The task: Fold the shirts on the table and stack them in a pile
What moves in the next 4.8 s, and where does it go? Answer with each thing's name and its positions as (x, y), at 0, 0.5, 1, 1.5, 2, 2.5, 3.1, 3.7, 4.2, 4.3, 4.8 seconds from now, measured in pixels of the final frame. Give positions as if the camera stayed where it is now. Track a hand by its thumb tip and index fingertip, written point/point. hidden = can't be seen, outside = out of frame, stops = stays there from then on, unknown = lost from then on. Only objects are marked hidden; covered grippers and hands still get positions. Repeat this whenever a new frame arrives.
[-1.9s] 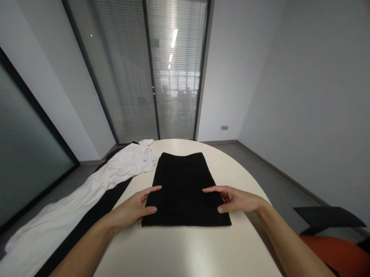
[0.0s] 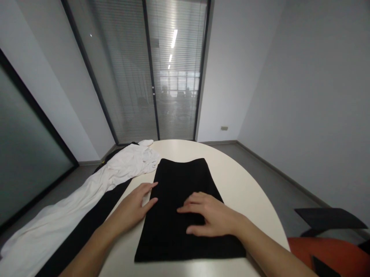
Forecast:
plain black shirt: (185, 206) (185, 206) (185, 206) (184, 207) (185, 206) (186, 206) (187, 190) (187, 204) stops
left hand: (155, 199)/(157, 186) (160, 177)/(157, 174) (158, 169)/(161, 163) (160, 168)/(156, 162) (163, 168)/(159, 168) (161, 168)/(159, 164) (164, 161)/(164, 159) (153, 198)/(157, 195) (156, 178)/(155, 183) (155, 175)/(152, 178) (153, 186)/(160, 182)
right hand: (190, 235)/(180, 214) (194, 197)/(189, 184) (200, 168)/(202, 161) (202, 165)/(204, 163) (203, 165)/(205, 161) (206, 164)/(209, 162) (212, 159)/(213, 156) (229, 201)/(222, 190) (220, 182)/(223, 189) (220, 175)/(222, 179) (214, 183)/(208, 178)

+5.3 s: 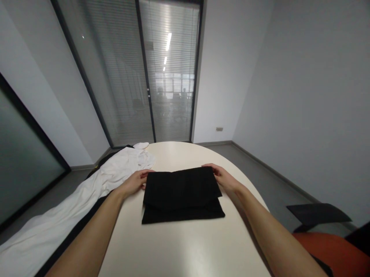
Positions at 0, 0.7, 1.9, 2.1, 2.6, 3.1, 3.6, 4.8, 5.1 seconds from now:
left hand: (155, 179)/(157, 176) (156, 177)/(156, 170) (155, 180)/(162, 176) (156, 187)/(165, 176) (156, 174)/(161, 168) (158, 171)/(158, 168) (158, 169)/(153, 169) (167, 190)/(160, 184) (170, 194)/(171, 186)
right hand: (206, 176)/(202, 169) (205, 177)/(200, 168) (208, 171)/(206, 167) (211, 184)/(203, 168) (207, 171)/(205, 166) (206, 175)/(200, 170) (198, 183)/(202, 184) (200, 177)/(188, 168) (198, 174)/(191, 171)

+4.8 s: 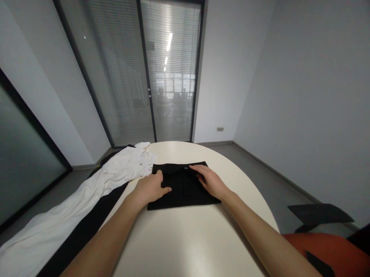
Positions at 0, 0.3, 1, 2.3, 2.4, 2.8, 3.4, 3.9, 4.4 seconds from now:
left hand: (169, 188)/(162, 183) (171, 192)/(173, 184) (170, 188)/(176, 180) (157, 195)/(159, 192) (157, 196)/(159, 193) (160, 194)/(154, 199) (156, 173)/(149, 170) (160, 183)/(153, 176) (165, 176)/(161, 161)
right hand: (201, 176)/(189, 167) (199, 173)/(192, 171) (199, 182)/(194, 172) (204, 192)/(198, 187) (202, 193)/(197, 187) (198, 195)/(201, 195) (206, 168)/(208, 162) (205, 180)/(203, 172) (202, 180)/(199, 164)

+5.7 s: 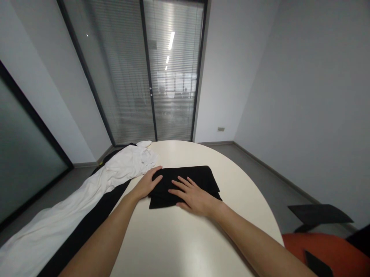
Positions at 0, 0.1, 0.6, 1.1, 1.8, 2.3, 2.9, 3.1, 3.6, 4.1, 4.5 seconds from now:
plain black shirt: (184, 186) (185, 186) (188, 183) (199, 184) (215, 169) (222, 164) (228, 164) stops
white shirt: (82, 199) (82, 199) (82, 199) (82, 199) (82, 199) (82, 199) (82, 199) (82, 199) (84, 198) (98, 195) (100, 195)
left hand: (162, 174)/(163, 167) (162, 175)/(163, 168) (167, 176)/(161, 189) (186, 192)/(179, 202) (171, 180)/(172, 172) (172, 179)/(173, 171) (169, 178)/(170, 172) (157, 174)/(156, 167) (149, 173)/(151, 166) (171, 184)/(182, 181) (170, 178)/(169, 169)
right hand: (178, 206)/(169, 192) (179, 205)/(170, 192) (211, 181)/(200, 178) (203, 172)/(207, 165) (217, 160)/(217, 154) (225, 157)/(225, 152) (199, 160)/(202, 156) (195, 168)/(195, 164) (194, 170)/(194, 168) (181, 181)/(177, 172) (186, 175)/(185, 176)

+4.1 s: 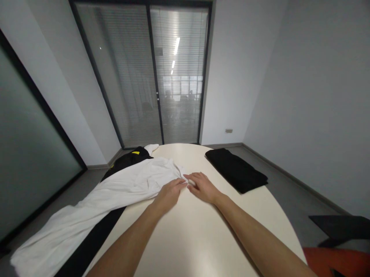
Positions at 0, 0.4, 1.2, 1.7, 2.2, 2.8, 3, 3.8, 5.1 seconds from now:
white shirt: (111, 199) (113, 199) (122, 203) (122, 204) (124, 203) (138, 203) (138, 203) (146, 198) (152, 185)
left hand: (179, 189)/(190, 185) (178, 182)/(177, 173) (143, 155)/(145, 162) (164, 183)/(164, 180) (160, 162)/(161, 164) (177, 198)/(174, 193) (175, 183)/(171, 188) (166, 181)/(161, 169) (160, 184)/(162, 184)
right hand: (189, 186)/(185, 177) (194, 180)/(193, 180) (211, 185)/(211, 184) (198, 186)/(194, 180) (206, 173)/(207, 172) (212, 163)/(210, 162) (203, 175)/(205, 162) (209, 176)/(206, 172) (213, 175)/(211, 176)

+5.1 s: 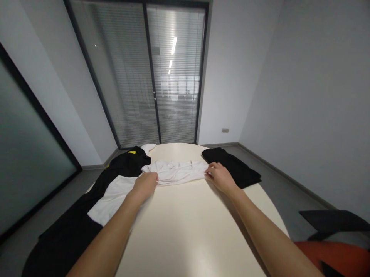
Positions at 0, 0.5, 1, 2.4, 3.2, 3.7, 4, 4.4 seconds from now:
white shirt: (147, 183) (159, 192) (161, 192) (166, 183) (173, 192) (177, 214) stops
left hand: (156, 182)/(158, 183) (164, 177)/(163, 172) (160, 177)/(160, 178) (153, 162)/(153, 156) (166, 180)/(164, 167) (162, 172)/(159, 174) (160, 180)/(157, 171) (142, 169)/(143, 166)
right hand: (208, 173)/(206, 174) (206, 170)/(202, 163) (199, 175)/(198, 176) (185, 196)/(176, 195) (195, 188)/(190, 187) (200, 212)/(185, 208) (195, 187)/(190, 175) (207, 174)/(210, 178)

